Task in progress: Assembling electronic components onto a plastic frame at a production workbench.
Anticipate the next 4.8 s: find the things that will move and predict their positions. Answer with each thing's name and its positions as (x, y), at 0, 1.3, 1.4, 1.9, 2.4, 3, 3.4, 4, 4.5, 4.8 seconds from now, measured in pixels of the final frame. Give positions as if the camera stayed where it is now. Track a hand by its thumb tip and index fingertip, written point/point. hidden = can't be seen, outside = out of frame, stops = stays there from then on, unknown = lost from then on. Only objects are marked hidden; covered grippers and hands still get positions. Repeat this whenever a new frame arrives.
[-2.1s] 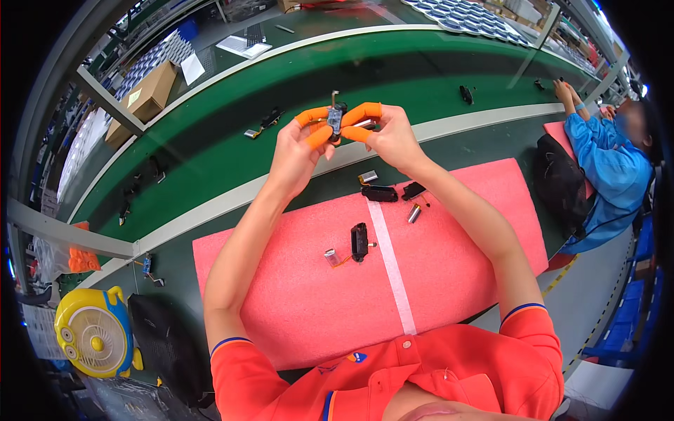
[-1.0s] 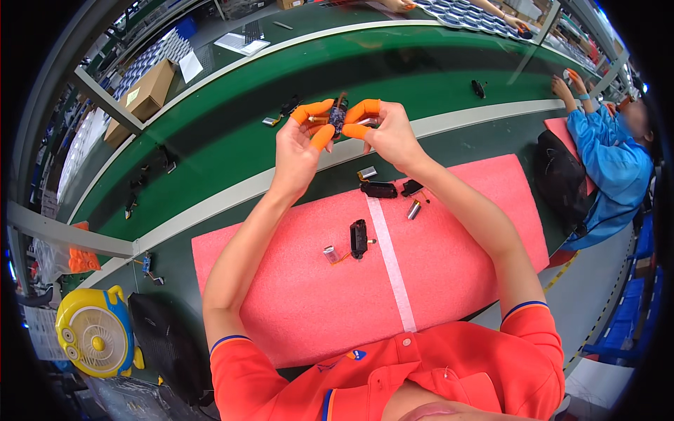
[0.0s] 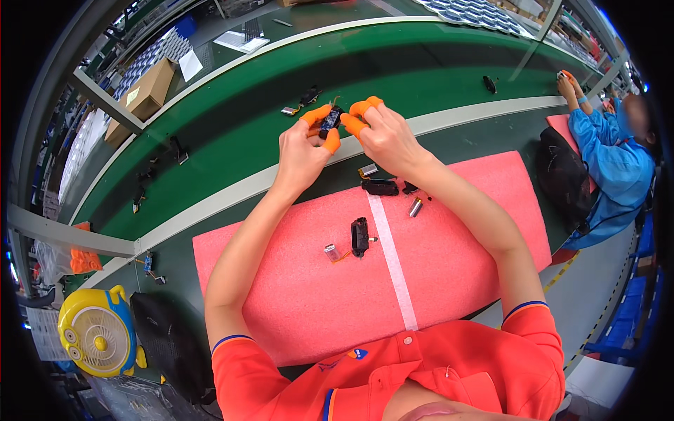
black frame with circuit board and battery: (331, 121) (321, 130) (320, 130) (341, 120) (358, 117) (379, 106) (458, 70) stops
black frame with circuit board and battery: (309, 97) (309, 97) (309, 97) (309, 97) (309, 97) (309, 97) (398, 66) (360, 87) (357, 87) (367, 91)
left hand: (331, 132)/(327, 113) (336, 143)/(340, 113) (339, 142)/(341, 113) (348, 132)/(341, 114) (351, 129)/(338, 95) (344, 132)/(351, 90) (337, 132)/(346, 104) (343, 120)/(336, 99) (337, 114)/(330, 87) (338, 111)/(338, 94)
right hand: (357, 130)/(353, 121) (354, 142)/(340, 136) (354, 140)/(340, 131) (346, 146)/(341, 108) (353, 138)/(350, 103) (375, 117)/(367, 92) (394, 77)/(387, 62) (341, 120)/(338, 98) (349, 121)/(345, 121) (358, 112)/(354, 103)

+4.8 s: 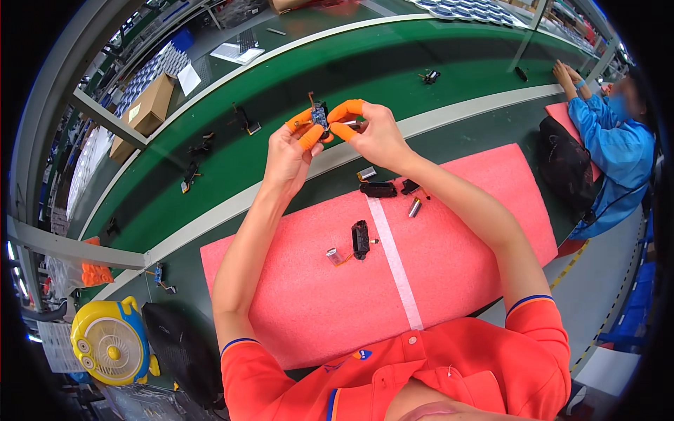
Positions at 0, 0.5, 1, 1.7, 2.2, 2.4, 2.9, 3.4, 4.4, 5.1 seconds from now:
black frame with circuit board and battery: (320, 118) (330, 121) (329, 123) (327, 120) (328, 119) (328, 119) (316, 127) (322, 130) (323, 132) (317, 127)
left hand: (318, 127)/(318, 110) (325, 129)/(330, 119) unknown
right hand: (337, 126)/(333, 117) (346, 128)/(342, 120) (348, 124)/(343, 116) (344, 130)/(339, 123) (345, 131)/(340, 123) (340, 134)/(335, 124) (344, 142)/(334, 130) (344, 151)/(336, 142) (345, 147)/(341, 139) (337, 152)/(336, 144)

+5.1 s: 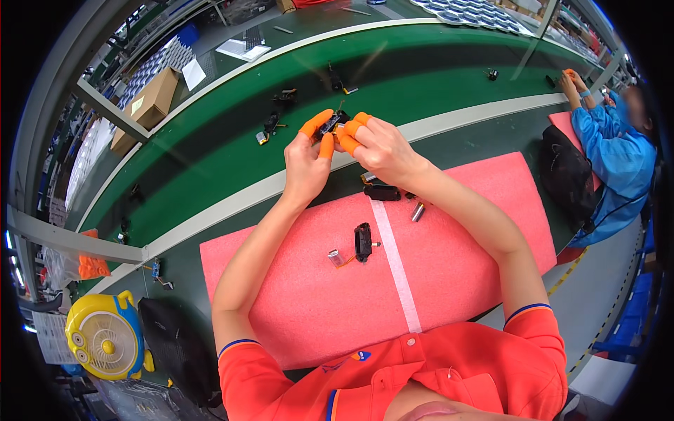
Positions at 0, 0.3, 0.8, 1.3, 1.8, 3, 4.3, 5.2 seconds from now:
black frame with circuit board and battery: (332, 124) (354, 112) (428, 103) (452, 113) (451, 100) (512, 83) stops
black frame with circuit board and battery: (336, 80) (336, 80) (336, 80) (336, 80) (336, 80) (428, 64) (371, 102) (377, 100)
black frame with circuit board and battery: (284, 97) (284, 97) (284, 97) (284, 97) (284, 97) (385, 166) (337, 204) (337, 204)
left hand: (332, 136)/(330, 115) (348, 126)/(348, 98) (425, 118)/(417, 82) (445, 125)/(437, 91) (436, 116)/(432, 78) (426, 168)/(428, 143) (359, 114)/(358, 93) (358, 118)/(360, 93)
right hand: (351, 151)/(350, 142) (375, 144)/(371, 132) (437, 121)/(438, 84) (445, 141)/(454, 92) (442, 113)/(441, 78) (439, 84)/(438, 81) (386, 117)/(383, 104) (384, 116)/(378, 105)

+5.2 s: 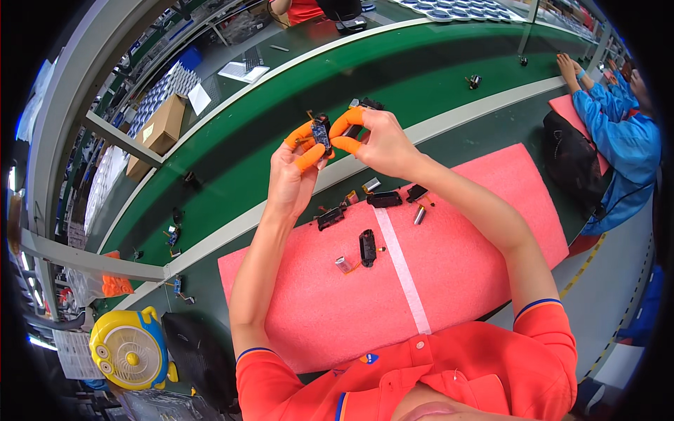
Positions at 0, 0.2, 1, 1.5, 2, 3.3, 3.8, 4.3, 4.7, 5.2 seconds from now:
black frame with circuit board and battery: (322, 134) (320, 133) (312, 143) (324, 147) (323, 151) (488, 78) stops
black frame with circuit board and battery: (369, 104) (369, 104) (369, 104) (369, 104) (369, 104) (420, 74) (393, 102) (311, 140) stops
left hand: (318, 147)/(319, 125) (313, 145)/(315, 124) (311, 152)/(304, 133) (332, 160)/(323, 137) (335, 156)/(321, 134) (338, 150)/(343, 129) (346, 150)/(353, 128) (320, 155)/(312, 134) (316, 155)/(313, 130) (312, 151)/(304, 125)
right hand: (341, 142)/(335, 133) (340, 144)/(334, 134) (341, 158)/(336, 144) (347, 167)/(334, 155) (339, 161)/(327, 136) (429, 86)/(423, 68) (398, 105)/(393, 87) (317, 163)/(313, 128) (331, 162)/(326, 156) (324, 153)/(318, 156)

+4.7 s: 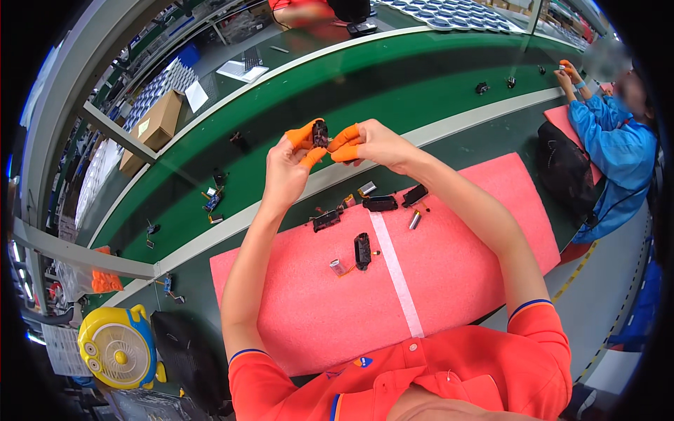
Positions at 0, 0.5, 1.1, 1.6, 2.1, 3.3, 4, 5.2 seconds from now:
black frame with circuit board and battery: (320, 134) (318, 133) (312, 144) (311, 151) (461, 157) (306, 154) (305, 157) (467, 73)
black frame with circuit board and battery: (219, 178) (219, 178) (219, 178) (219, 178) (219, 178) (219, 178) (219, 178) (292, 137)
left hand: (323, 152)/(321, 127) (320, 147)/(314, 121) (311, 151)/(314, 133) (309, 156)/(310, 136) (334, 179)/(328, 158) (311, 166)/(308, 140) (320, 170)/(315, 147) (296, 143)/(291, 115)
right hand: (338, 158)/(332, 153) (332, 150)/(326, 153) (332, 149)/(327, 142) (330, 157)/(323, 151) (369, 183)/(362, 170) (343, 170)/(328, 158) (327, 156)/(317, 134) (358, 107)/(360, 80)

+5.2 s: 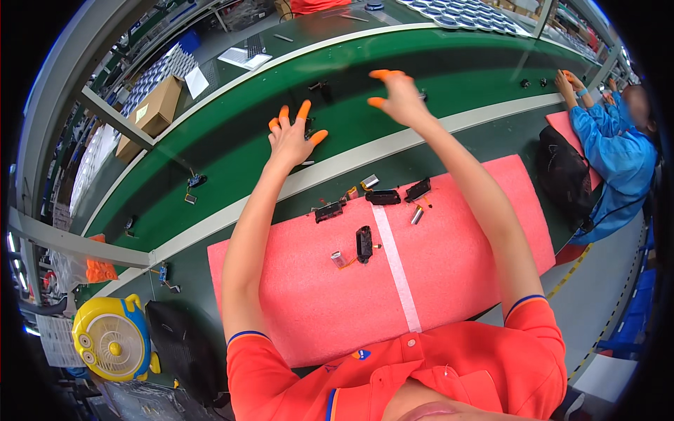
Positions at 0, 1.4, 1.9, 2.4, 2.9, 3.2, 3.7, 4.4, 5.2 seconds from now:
black frame with circuit board and battery: (320, 88) (351, 109) (357, 115) (358, 122) (361, 125) (353, 124) (354, 128) (355, 127) (362, 130)
black frame with circuit board and battery: (306, 126) (338, 198) stops
left hand: (306, 133)/(302, 104) (350, 124)/(346, 96) (352, 121)/(352, 105) (356, 130)/(355, 112) (359, 135)/(358, 118) (348, 131)/(347, 115) (349, 136)/(349, 118) (350, 133)/(351, 116) (361, 139)/(360, 120)
right hand: (371, 100)/(375, 73) (368, 131)/(362, 129) (380, 125)/(377, 116) (374, 132)/(373, 122) (376, 132)/(375, 125) (371, 132)/(369, 122) (371, 135)/(370, 126) (373, 139)/(369, 130) (373, 140)/(372, 123)

